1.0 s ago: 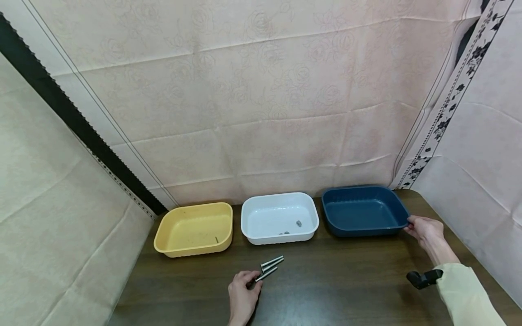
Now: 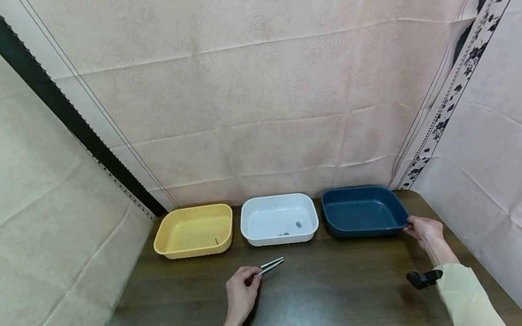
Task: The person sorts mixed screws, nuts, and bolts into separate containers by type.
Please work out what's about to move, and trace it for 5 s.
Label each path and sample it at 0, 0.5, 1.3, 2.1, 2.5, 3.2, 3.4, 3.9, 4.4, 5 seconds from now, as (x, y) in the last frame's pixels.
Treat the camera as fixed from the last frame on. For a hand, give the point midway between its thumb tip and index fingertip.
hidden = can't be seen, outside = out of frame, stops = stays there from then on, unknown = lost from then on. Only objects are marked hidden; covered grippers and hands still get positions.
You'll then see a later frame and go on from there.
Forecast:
long silver bolt: (263, 272) (285, 249) (319, 224) (346, 215) (351, 216) (373, 220) (379, 221) stops
left hand: (259, 273) (277, 252) (311, 226) (338, 216) (344, 217) (353, 222) (354, 223) (319, 234) (298, 242) (275, 252)

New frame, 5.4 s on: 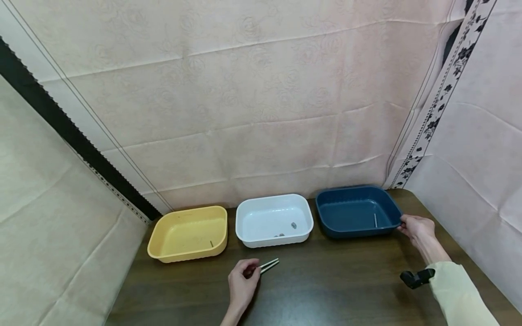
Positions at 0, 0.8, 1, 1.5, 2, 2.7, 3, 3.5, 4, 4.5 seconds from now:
long silver bolt: (269, 267) (269, 267) (269, 267) (270, 270) (272, 272) (273, 272) (274, 269) (284, 258) (300, 250) (316, 236)
left hand: (258, 264) (259, 271) (260, 272) (262, 273) (268, 274) (268, 273) (270, 269) (277, 259) (293, 249) (308, 236)

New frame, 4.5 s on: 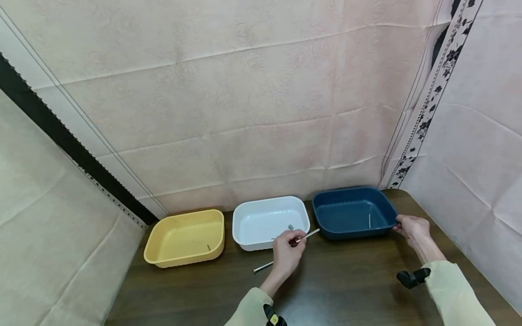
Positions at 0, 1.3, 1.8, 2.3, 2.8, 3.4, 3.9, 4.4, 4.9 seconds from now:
long silver bolt: (308, 235) (341, 220) (340, 225) stops
left hand: (304, 237) (337, 222) (338, 219) (309, 234) (292, 254) (268, 261) (259, 264) stops

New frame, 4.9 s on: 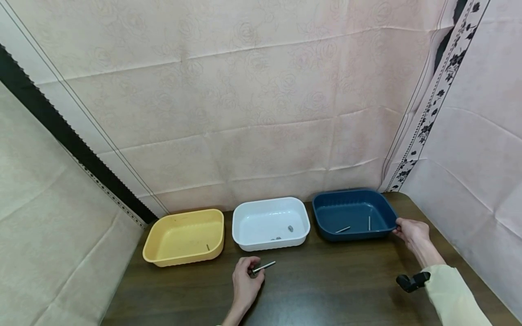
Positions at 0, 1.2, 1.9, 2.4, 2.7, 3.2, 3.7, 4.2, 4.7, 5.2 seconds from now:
long silver bolt: (264, 267) (263, 267) (264, 267) (268, 264) (272, 257) (288, 238) (306, 227) (326, 221) (340, 219) (354, 219)
left hand: (260, 266) (262, 266) (262, 267) (266, 264) (270, 257) (285, 238) (304, 227) (324, 221) (338, 220) (341, 220)

